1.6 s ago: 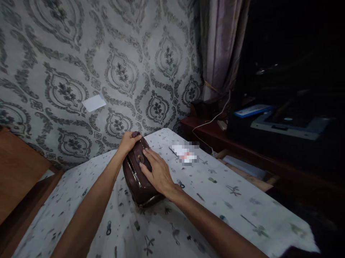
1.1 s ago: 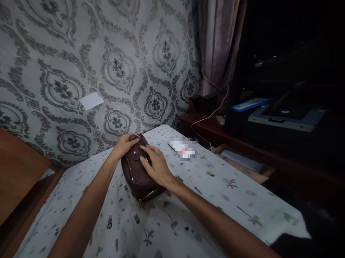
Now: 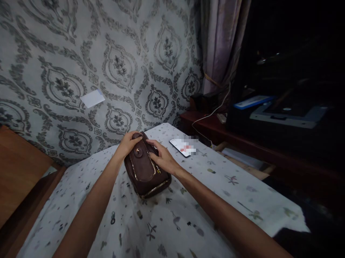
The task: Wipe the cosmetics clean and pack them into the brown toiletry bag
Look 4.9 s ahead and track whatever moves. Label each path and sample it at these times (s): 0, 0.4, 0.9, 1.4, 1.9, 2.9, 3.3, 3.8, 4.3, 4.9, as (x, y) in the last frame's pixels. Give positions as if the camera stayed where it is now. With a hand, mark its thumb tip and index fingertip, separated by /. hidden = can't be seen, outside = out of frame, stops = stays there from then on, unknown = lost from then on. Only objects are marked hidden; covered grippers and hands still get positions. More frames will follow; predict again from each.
left hand: (143, 138)/(143, 137) (142, 137)/(143, 136) (142, 132)/(137, 138) (144, 135)/(141, 139) (127, 134)/(126, 139) (132, 137)/(135, 134) (133, 136)/(136, 138) (133, 138)/(134, 141) (133, 140)/(135, 139) (132, 144)/(135, 140)
right hand: (150, 153)/(144, 141) (152, 152)/(146, 139) (143, 158)/(140, 148) (140, 156)/(138, 142) (139, 155)/(138, 142) (148, 149)/(141, 139) (145, 153)/(136, 150) (142, 149)/(133, 144) (139, 152)/(136, 146) (142, 150)/(136, 148)

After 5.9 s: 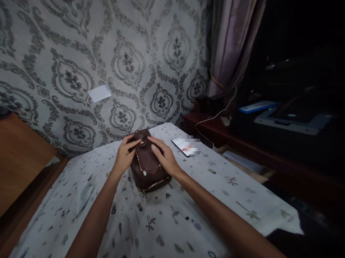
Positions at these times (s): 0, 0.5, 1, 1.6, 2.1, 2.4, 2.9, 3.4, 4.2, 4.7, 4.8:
left hand: (138, 146)/(142, 139) (137, 147)/(142, 140) (137, 146)/(141, 139) (137, 149)/(141, 141) (132, 141)/(135, 136) (131, 137)/(133, 136) (130, 135)/(132, 135) (131, 138)/(133, 137) (147, 136)/(147, 132) (148, 130)/(144, 134) (149, 131)/(145, 135)
right hand: (152, 145)/(147, 138) (149, 148)/(147, 145) (146, 142)/(143, 133) (148, 149)/(146, 140) (148, 149)/(146, 141) (149, 149)/(146, 141) (149, 150)/(145, 142) (149, 150)/(145, 141) (150, 151)/(147, 142) (158, 159)/(156, 152) (157, 160)/(155, 153)

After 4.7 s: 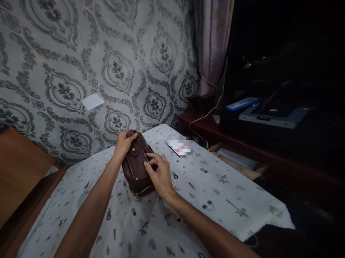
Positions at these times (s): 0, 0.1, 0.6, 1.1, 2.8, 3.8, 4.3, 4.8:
left hand: (137, 135)/(134, 139) (138, 135)/(135, 139) (141, 140)/(138, 145) (131, 147)/(131, 140) (127, 164)/(127, 168) (140, 144)/(137, 148) unknown
right hand: (147, 163)/(145, 155) (146, 163)/(144, 156) (146, 164)/(143, 157) (146, 163)/(144, 157) (146, 164)/(145, 156) (147, 169)/(151, 174) stops

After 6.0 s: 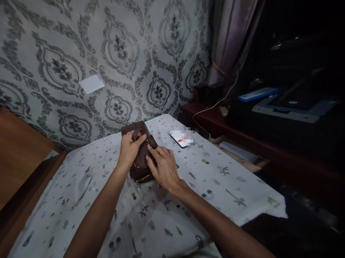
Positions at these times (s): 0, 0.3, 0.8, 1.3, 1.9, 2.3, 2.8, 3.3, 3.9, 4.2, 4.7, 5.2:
left hand: (146, 136)/(143, 140) (145, 136)/(143, 142) (146, 138)/(143, 141) (147, 138)/(147, 139) (128, 149)/(129, 148) (127, 148)/(126, 151) (127, 149)/(127, 154) (126, 148)/(126, 152) (128, 154)/(128, 158) (130, 157)/(128, 161) (136, 152)/(136, 146) (143, 146)/(144, 142)
right hand: (148, 155)/(146, 146) (148, 158)/(146, 147) (148, 158)/(147, 148) (149, 158)/(147, 148) (137, 167)/(130, 159) (142, 163)/(134, 160) (141, 167)/(132, 159) (141, 167)/(132, 157) (142, 169)/(132, 160) (143, 169)/(132, 162) (150, 175)/(139, 163) (157, 162)/(147, 154)

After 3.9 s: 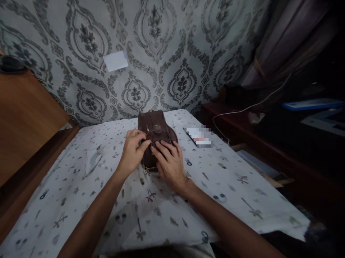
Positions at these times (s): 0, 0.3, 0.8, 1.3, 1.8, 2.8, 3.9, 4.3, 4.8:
left hand: (148, 140)/(148, 143) (150, 143)/(148, 147) (157, 139)/(158, 134) (164, 135)/(166, 131) (164, 137)/(166, 131) (167, 138)/(166, 130) (174, 133)/(173, 126) (173, 132)/(171, 135) (171, 131)/(171, 133)
right hand: (159, 158)/(150, 147) (159, 158)/(149, 149) (166, 165)/(158, 151) (178, 155)/(170, 145) (174, 143)/(174, 139) (175, 149)/(165, 140) (176, 148)/(176, 141) (173, 141)/(175, 134) (172, 145)/(176, 133)

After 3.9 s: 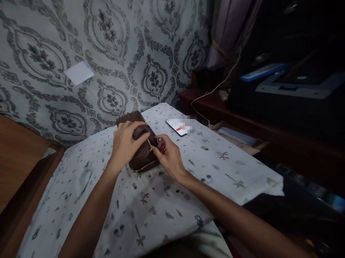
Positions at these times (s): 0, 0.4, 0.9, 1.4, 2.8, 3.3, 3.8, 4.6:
brown toiletry bag: (138, 141) (139, 140) (139, 140) (139, 141) (141, 141) (137, 143) (134, 144) (132, 145)
left hand: (147, 133)/(146, 126) (145, 131)/(145, 135) (144, 132)/(145, 134) (144, 133)/(144, 137) (148, 140)/(147, 144) (135, 145)/(134, 138) (126, 149)/(127, 149) (123, 150)/(125, 151)
right hand: (154, 146)/(153, 139) (150, 140)/(152, 133) (151, 143)/(152, 131) (154, 143)/(153, 134) (148, 145)/(153, 133) (146, 150)/(153, 133) (139, 153)/(150, 131) (133, 153)/(149, 129)

